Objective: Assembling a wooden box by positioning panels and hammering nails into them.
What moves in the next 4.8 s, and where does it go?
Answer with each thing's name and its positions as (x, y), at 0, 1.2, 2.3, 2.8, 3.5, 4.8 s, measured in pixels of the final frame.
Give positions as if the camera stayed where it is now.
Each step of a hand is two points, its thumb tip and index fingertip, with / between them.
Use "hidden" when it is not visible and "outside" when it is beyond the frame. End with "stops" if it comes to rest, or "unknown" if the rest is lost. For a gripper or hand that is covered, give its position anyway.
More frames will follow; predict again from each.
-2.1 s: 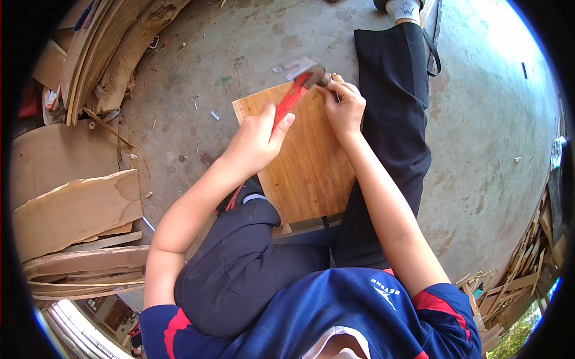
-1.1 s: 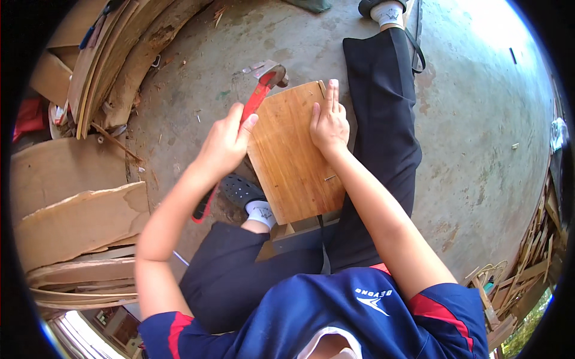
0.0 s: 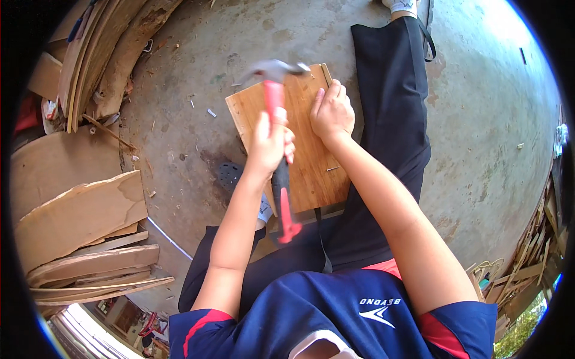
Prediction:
red and black claw hammer: (278, 139) (314, 184) (283, 127) (282, 129) (289, 127) (285, 119)
left hand: (274, 109)/(279, 120) (324, 169)/(318, 172) (289, 117)/(284, 123) (296, 123)/(286, 128) (300, 119)/(288, 123) (298, 115)/(285, 116)
right hand: (321, 91)/(335, 86) (323, 72)/(336, 61) (321, 112)/(339, 120) stops

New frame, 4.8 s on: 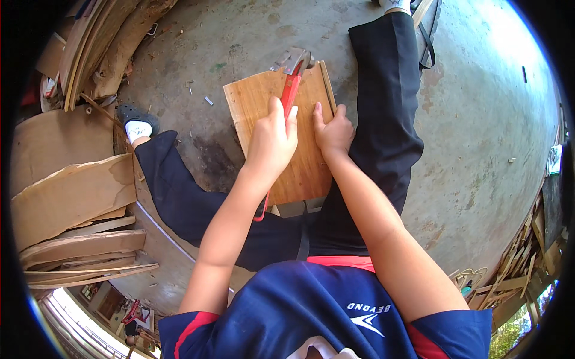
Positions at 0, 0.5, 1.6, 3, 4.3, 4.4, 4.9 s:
red and black claw hammer: (283, 112) (279, 112) (281, 112) (267, 157) (272, 129) (277, 132) (264, 121)
left hand: (296, 109)/(283, 109) (293, 110)/(281, 110) (293, 110)/(280, 107) (275, 147)/(272, 147) (278, 139)/(267, 139) (281, 141)/(269, 141) (278, 134)/(266, 133)
right hand: (316, 105)/(335, 115) (317, 106)/(336, 115) (315, 107)/(335, 116) (318, 100)/(337, 110) (293, 100)/(335, 79) stops

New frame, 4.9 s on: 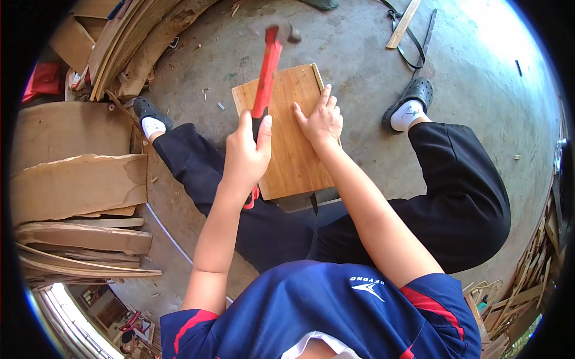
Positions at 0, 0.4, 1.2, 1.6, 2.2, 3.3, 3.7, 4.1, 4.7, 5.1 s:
red and black claw hammer: (260, 109) (270, 117) (265, 114) (267, 115) (274, 125) (273, 127) (270, 128) (267, 126) (279, 133) (260, 161)
left hand: (271, 120)/(261, 121) (281, 127)/(270, 127) (277, 122)/(265, 122) (279, 123)/(268, 122) (283, 129)/(271, 128) (283, 129)/(271, 131) (280, 133)/(269, 132) (277, 131)/(266, 131) (284, 133)/(273, 132) (269, 164)/(270, 168)

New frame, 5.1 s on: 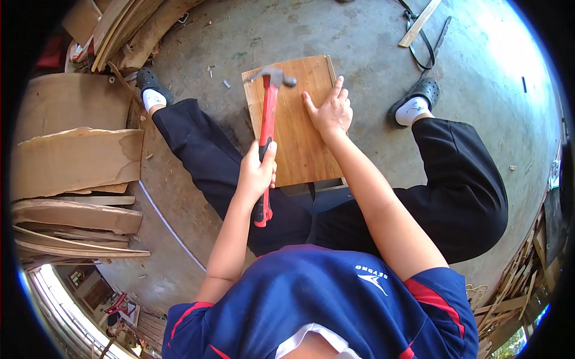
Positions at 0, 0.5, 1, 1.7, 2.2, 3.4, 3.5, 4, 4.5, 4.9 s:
red and black claw hammer: (266, 140) (264, 149) (263, 149) (259, 149) (260, 149) (262, 150) (261, 151) (260, 151) (269, 119) (279, 104)
left hand: (275, 144)/(275, 148) (269, 149)/(271, 154) (269, 147)/(272, 156) (264, 148)/(267, 157) (264, 148)/(268, 157) (262, 145)/(272, 142) (261, 145)/(272, 142) (261, 146)/(271, 142) (278, 121)/(272, 116) (288, 96)/(285, 101)
right hand: (304, 97)/(345, 80) (325, 88)/(347, 78) (319, 64)/(319, 69) (314, 65)/(317, 60) (315, 66)/(317, 62) (318, 65)/(319, 60) (317, 65)/(318, 60) (315, 69)/(319, 62) (306, 81)/(333, 80) unknown

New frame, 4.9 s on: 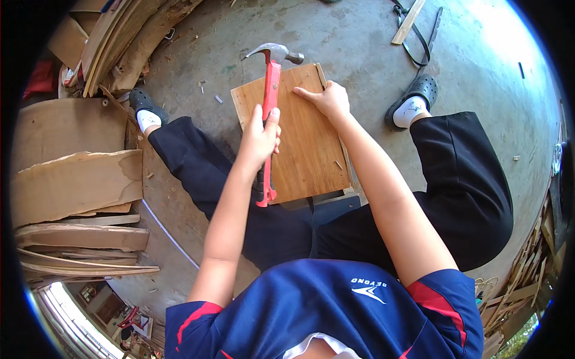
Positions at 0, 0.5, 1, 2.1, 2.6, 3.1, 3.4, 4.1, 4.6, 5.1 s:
red and black claw hammer: (269, 118) (246, 101) (231, 90) (264, 117) (271, 116) (268, 115) (271, 118) (269, 120) (271, 120) (266, 124)
left hand: (277, 110)/(275, 114) (260, 88)/(259, 91) (253, 80)/(250, 86) (273, 118)/(265, 117) (277, 120)/(267, 114) (277, 123)/(267, 117) (277, 128)/(267, 121) (276, 128)/(266, 123) (281, 131)/(269, 126) (280, 131)/(269, 124)

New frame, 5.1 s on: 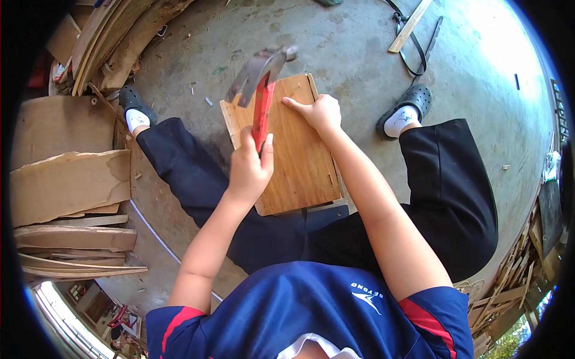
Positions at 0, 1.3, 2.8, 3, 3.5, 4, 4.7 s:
red and black claw hammer: (260, 133) (256, 135) (252, 137) (260, 137) (262, 142) (263, 140) (239, 130)
left hand: (274, 141)/(263, 134) (268, 142)/(258, 135) (263, 146)/(253, 138) (268, 144)/(256, 137) (267, 147)/(257, 141) (271, 146)/(261, 142) (257, 139)/(247, 133)

